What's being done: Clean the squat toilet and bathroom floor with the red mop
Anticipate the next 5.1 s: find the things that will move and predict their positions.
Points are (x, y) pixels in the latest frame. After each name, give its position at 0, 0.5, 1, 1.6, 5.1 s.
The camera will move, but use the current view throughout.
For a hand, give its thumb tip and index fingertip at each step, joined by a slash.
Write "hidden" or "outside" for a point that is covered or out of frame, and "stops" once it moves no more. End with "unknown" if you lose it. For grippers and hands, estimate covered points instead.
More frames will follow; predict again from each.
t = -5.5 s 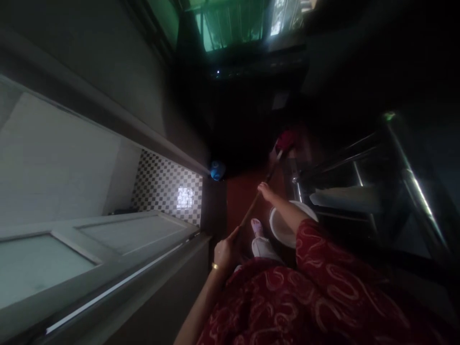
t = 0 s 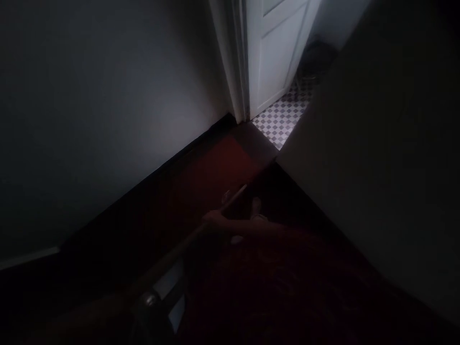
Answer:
red mop with wooden handle: (201, 228) (194, 176) (197, 144) (227, 105) (319, 60)
right hand: (205, 225)/(202, 224) (197, 175)/(193, 176) (205, 144)/(205, 146) (228, 113)/(227, 116) (319, 62)/(317, 62)

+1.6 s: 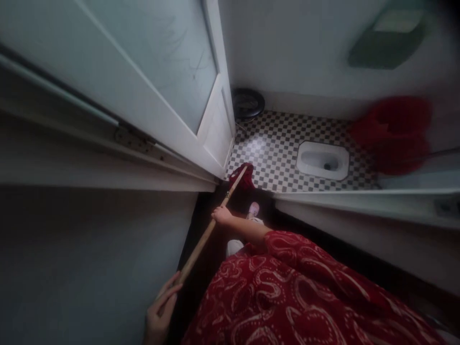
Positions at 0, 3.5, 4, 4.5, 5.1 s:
red mop with wooden handle: (214, 222) (264, 119) (286, 127) (306, 117) (373, 107)
right hand: (216, 218)/(215, 219) (265, 121)/(263, 121) (286, 135)/(284, 135) unknown

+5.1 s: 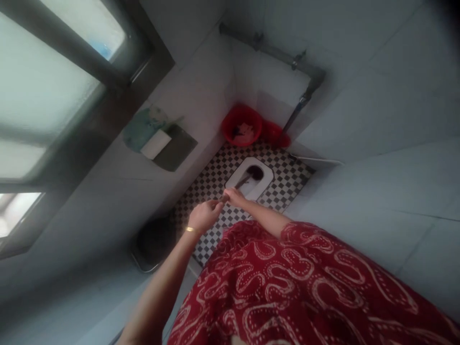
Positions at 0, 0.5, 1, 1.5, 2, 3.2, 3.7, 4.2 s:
red mop with wooden handle: (226, 198) (225, 200) (202, 215) (235, 197) (236, 193) (252, 184) (200, 195) (162, 262)
left hand: (221, 203)/(220, 206) (220, 207)/(219, 210) (164, 245)/(175, 235) (230, 208)/(235, 207) (236, 199)/(243, 197) (265, 194)/(255, 198) unknown
right hand: (226, 198)/(224, 197) (226, 200)/(224, 199) (205, 210)/(203, 209) (236, 196)/(233, 195) (234, 192)/(235, 191) (248, 185)/(247, 179) (201, 186)/(200, 188) (176, 256)/(173, 257)

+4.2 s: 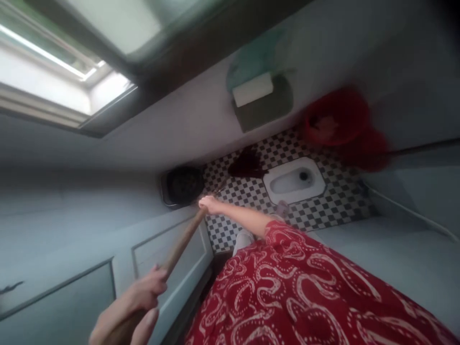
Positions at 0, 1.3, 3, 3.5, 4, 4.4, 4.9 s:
red mop with wooden handle: (202, 213) (288, 196) (191, 265) (224, 268) (284, 208) (285, 202) (202, 283)
left hand: (157, 305)/(158, 311) (294, 227)/(288, 226) outside outside (277, 226)/(274, 225) (294, 229)/(286, 229) outside
right hand: (205, 210)/(202, 210) (286, 198)/(282, 197) (200, 254)/(197, 254) (234, 256)/(230, 257) (285, 201)/(283, 201) (288, 196)/(285, 197) (219, 253)/(215, 254)

